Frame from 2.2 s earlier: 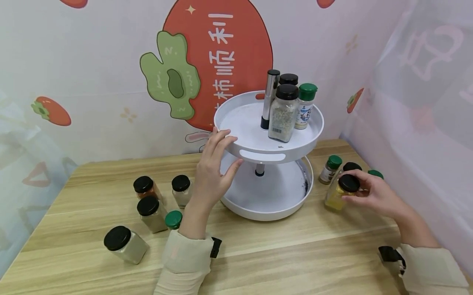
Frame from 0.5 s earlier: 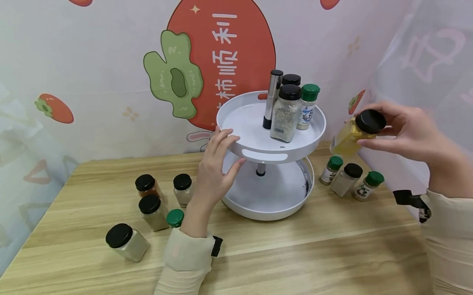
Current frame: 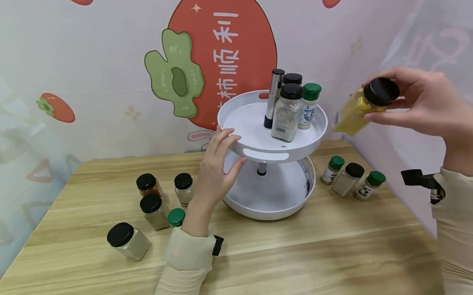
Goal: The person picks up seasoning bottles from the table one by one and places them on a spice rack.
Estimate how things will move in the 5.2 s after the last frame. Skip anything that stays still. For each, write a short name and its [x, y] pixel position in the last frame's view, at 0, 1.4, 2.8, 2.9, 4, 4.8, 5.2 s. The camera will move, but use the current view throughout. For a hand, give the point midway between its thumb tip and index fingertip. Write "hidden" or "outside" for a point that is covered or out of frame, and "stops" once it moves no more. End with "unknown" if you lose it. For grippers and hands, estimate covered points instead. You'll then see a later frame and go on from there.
black-lidded jar of yellow seasoning: [364, 107] [322, 108] [313, 120] stops
right hand: [367, 104] [323, 104] [311, 112] [311, 112] [343, 109] [379, 146] [377, 160]

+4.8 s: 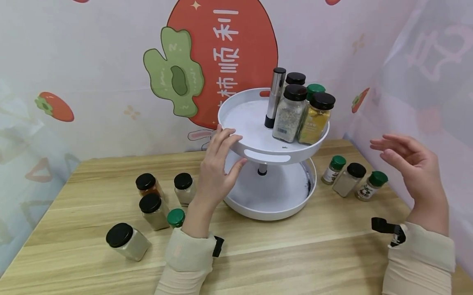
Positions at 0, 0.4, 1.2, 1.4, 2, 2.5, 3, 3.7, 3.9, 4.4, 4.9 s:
green-capped spice shaker with white label: [371, 186] [371, 186] [371, 186] [371, 186] [370, 186] [370, 184] [372, 182] [378, 170] [378, 169] [372, 166] [356, 167]
right hand: [382, 146] [380, 160] [375, 175] [375, 177] [372, 177] [370, 177] [373, 173] [380, 161] [380, 158] [372, 156] [357, 154]

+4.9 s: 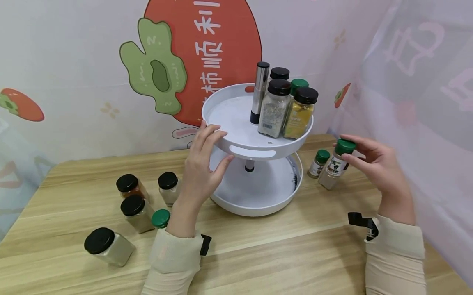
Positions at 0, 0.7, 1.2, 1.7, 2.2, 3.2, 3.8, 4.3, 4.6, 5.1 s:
green-capped spice shaker with white label: [338, 161] [314, 159] [306, 137] [275, 107] [250, 104] [235, 112] stops
right hand: [341, 148] [315, 145] [308, 119] [273, 86] [243, 86] [227, 98] [227, 97] [232, 95] [243, 95] [275, 112]

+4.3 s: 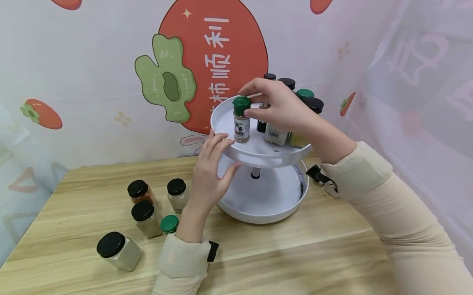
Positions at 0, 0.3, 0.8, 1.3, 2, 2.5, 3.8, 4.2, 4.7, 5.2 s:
black-lidded jar of off-white powder: [332, 189] [332, 189] [332, 189] [332, 189] [332, 189] [332, 189] [343, 180] [346, 174] [348, 168] [349, 165]
right hand: [240, 104] [251, 104] [282, 121] [331, 138] [344, 154] [344, 166] [342, 173] [346, 168] [347, 160] [348, 155]

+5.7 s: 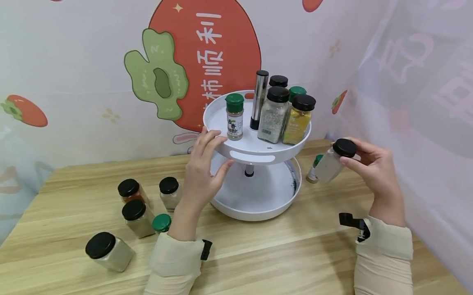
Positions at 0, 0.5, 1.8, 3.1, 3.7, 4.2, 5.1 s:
black-lidded jar of off-white powder: [334, 161] [325, 161] [274, 119] [243, 129] stops
right hand: [339, 151] [329, 149] [277, 100] [239, 119] [239, 118] [251, 120] [282, 131]

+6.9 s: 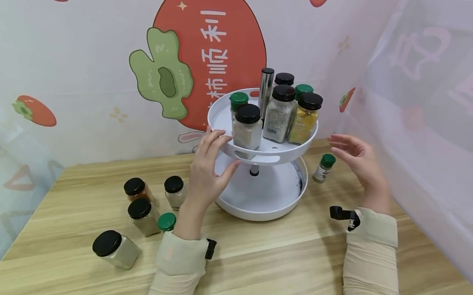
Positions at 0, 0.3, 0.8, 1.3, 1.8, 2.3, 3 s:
small green-capped spice shaker: [324, 168] [324, 168] [324, 168] [324, 168] [324, 168] [326, 162] [331, 154]
right hand: [329, 143] [325, 150] [321, 157] [322, 162] [324, 161] [325, 155] [330, 146]

